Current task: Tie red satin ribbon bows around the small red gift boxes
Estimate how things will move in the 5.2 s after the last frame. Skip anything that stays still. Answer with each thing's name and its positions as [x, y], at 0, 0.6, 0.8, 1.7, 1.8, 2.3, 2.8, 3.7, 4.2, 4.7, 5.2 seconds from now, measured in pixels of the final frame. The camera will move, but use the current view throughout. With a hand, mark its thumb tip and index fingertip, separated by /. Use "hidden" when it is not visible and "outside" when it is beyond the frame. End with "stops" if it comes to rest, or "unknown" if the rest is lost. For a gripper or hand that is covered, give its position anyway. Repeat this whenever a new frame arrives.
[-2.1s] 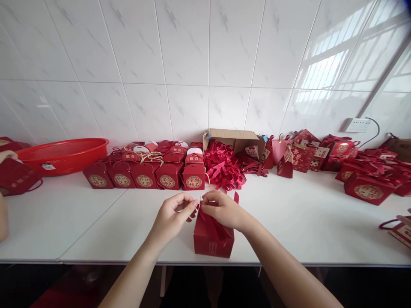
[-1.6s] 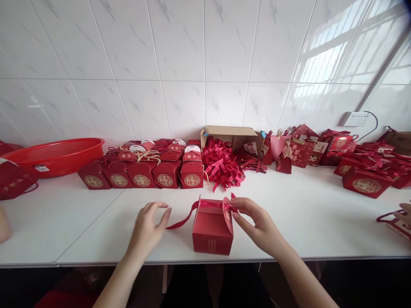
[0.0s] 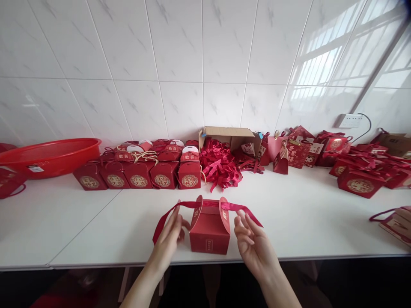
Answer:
red satin ribbon: [211, 204] [211, 205] [210, 206] [212, 188] [212, 188] [211, 187] [212, 175] [212, 185] [208, 214] stops
left hand: [183, 215]/[187, 212] [166, 213]/[168, 213] [156, 204]/[155, 203] [201, 145]/[205, 139] [200, 145]/[204, 138] [204, 144]/[206, 136] [222, 153]/[210, 131] [179, 170]/[180, 154] [178, 209]/[177, 206] [200, 217]/[193, 209] [201, 216]/[192, 205]
right hand: [245, 217]/[242, 211] [256, 211]/[257, 211] [264, 203]/[265, 203] [237, 140]/[230, 153] [238, 138]/[233, 155] [233, 142]/[227, 150] [222, 160]/[218, 164] [265, 180]/[261, 183] [259, 203]/[254, 197] [214, 228]/[210, 210] [216, 222]/[214, 208]

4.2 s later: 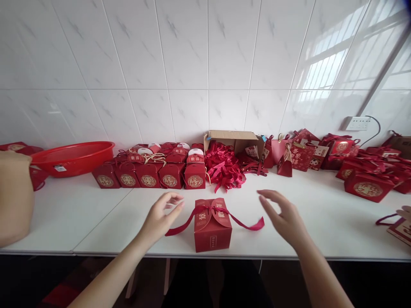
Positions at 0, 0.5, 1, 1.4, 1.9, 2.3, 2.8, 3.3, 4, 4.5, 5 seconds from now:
red satin ribbon: [211, 210] [211, 211] [211, 209] [210, 210] [215, 210] [229, 198] [215, 206] [209, 203] [213, 201] [212, 201] [211, 207]
left hand: [184, 203]/[183, 201] [204, 211]/[198, 204] [205, 210]/[197, 200] [206, 211]/[193, 215] [204, 210]/[194, 200] [219, 200]/[217, 189] [206, 207]/[208, 191] [197, 202]/[192, 214] [209, 205]/[210, 202] [205, 208]/[204, 211] [206, 207]/[203, 209]
right hand: [259, 199]/[255, 195] [217, 221]/[213, 206] [219, 216]/[218, 204] [230, 211]/[243, 222] [239, 208]/[250, 224] [236, 197]/[232, 202] [217, 202]/[216, 208] [214, 203]/[213, 207] [211, 203]/[219, 218] [212, 205]/[208, 206] [208, 208]/[209, 221]

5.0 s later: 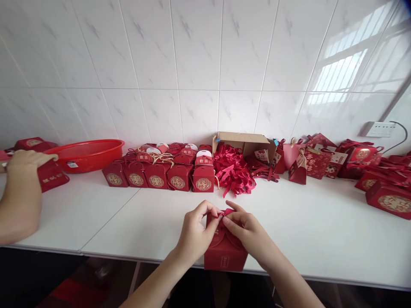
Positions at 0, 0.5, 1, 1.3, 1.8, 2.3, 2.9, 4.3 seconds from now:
small red gift box with gold lettering: [225, 245] [227, 241] [228, 254] [226, 255] [224, 251] [224, 251] [220, 248] [221, 250]
red satin ribbon: [224, 215] [229, 215] [229, 235] [227, 235] [226, 235] [224, 232] [224, 233] [223, 229]
left hand: [218, 214]/[216, 217] [224, 219]/[229, 217] [223, 225]/[230, 227] [218, 224]/[225, 228] [218, 226]/[215, 231] [221, 229]/[214, 235] [219, 224]/[210, 226] [228, 224]/[217, 227]
right hand: [222, 216]/[221, 230] [231, 210]/[225, 224] [240, 222]/[232, 211] [237, 220]/[222, 222] [237, 225]/[220, 236] [236, 219]/[221, 224] [236, 223]/[224, 233] [232, 218]/[234, 216]

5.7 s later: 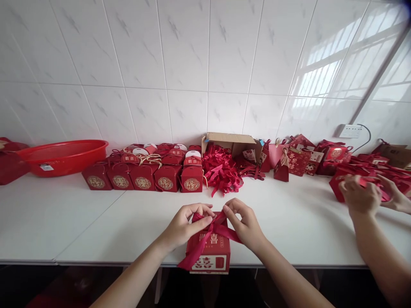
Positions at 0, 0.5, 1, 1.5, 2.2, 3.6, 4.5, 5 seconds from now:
small red gift box with gold lettering: [210, 245] [209, 243] [210, 235] [246, 213] [323, 182] stops
red satin ribbon: [209, 228] [209, 227] [209, 222] [243, 201] [342, 170] hidden hidden hidden
red gift box with gold rope handles: [192, 178] [192, 178] [192, 178] [192, 178] [192, 178] [205, 192] [204, 190] [207, 190]
red satin ribbon: hidden hidden hidden hidden hidden [230, 166] [233, 172] [225, 182]
left hand: [213, 218]/[202, 225] [217, 218]/[207, 227] [191, 203]/[196, 201] [189, 215]/[188, 215] [196, 215]/[194, 213] [205, 185]/[205, 186] [195, 180]/[197, 181] [203, 185]/[206, 182]
right hand: [225, 206]/[227, 219] [227, 206]/[228, 219] [227, 260]/[230, 202] [242, 226]/[272, 204] [257, 222]/[281, 208] [229, 158]/[228, 158] [225, 165]/[227, 169] [215, 178]/[218, 176]

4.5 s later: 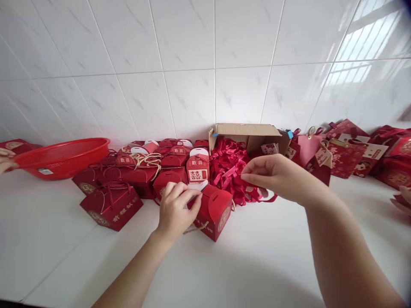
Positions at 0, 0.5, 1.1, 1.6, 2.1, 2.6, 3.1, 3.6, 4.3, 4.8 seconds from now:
red gift box with gold rope handles: [211, 212] [215, 212] [216, 213] [216, 213] [215, 216] [214, 218] [211, 220] [211, 224] [209, 220] [220, 221]
red satin ribbon: [257, 190] [242, 201] [244, 205] [246, 211] [238, 215] [234, 212] [230, 213] [226, 204] [230, 176] [239, 190]
left hand: [199, 194]/[202, 194] [209, 201]/[213, 195] [207, 202]/[216, 197] [211, 202]/[216, 196] [212, 203]/[216, 199] [213, 205]/[218, 197] [208, 201]/[212, 201] [203, 197]/[206, 196] [201, 194]/[201, 193] [197, 194]/[202, 185]
right hand: [242, 178]/[245, 183] [227, 193]/[231, 190] [227, 195]/[229, 191] [225, 198]/[227, 195] [223, 200]/[223, 197] [220, 199]/[216, 189] [214, 203]/[216, 202] [207, 199]/[217, 206] [238, 156]/[238, 171] [205, 188]/[211, 201]

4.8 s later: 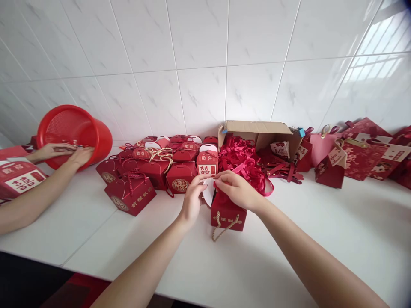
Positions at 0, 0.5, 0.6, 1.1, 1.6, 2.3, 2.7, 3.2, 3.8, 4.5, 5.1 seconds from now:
red gift box with gold rope handles: [228, 210] [229, 211] [229, 211] [230, 211] [231, 212] [233, 213] [233, 214] [232, 213] [232, 211] [228, 241] [227, 239]
red satin ribbon: [247, 183] [247, 185] [246, 185] [223, 193] [222, 200] [226, 203] [225, 202] [221, 197] [229, 190] [214, 222] [227, 222]
left hand: [207, 185]/[211, 177] [209, 186]/[213, 180] [209, 186]/[213, 179] [209, 185]/[213, 179] [209, 185]/[213, 180] [211, 188]/[213, 193] [212, 189]/[213, 195] [210, 186]/[209, 191] [210, 185]/[208, 183] [208, 222]/[201, 231] [197, 235]/[187, 242]
right hand: [215, 180]/[220, 192] [213, 184]/[215, 196] [214, 182]/[214, 191] [216, 177]/[216, 185] [213, 187]/[215, 194] [214, 189]/[218, 196] [214, 189]/[218, 196] [216, 179]/[219, 189] [246, 192]/[243, 189] [246, 215]/[247, 215] [266, 218]/[266, 222]

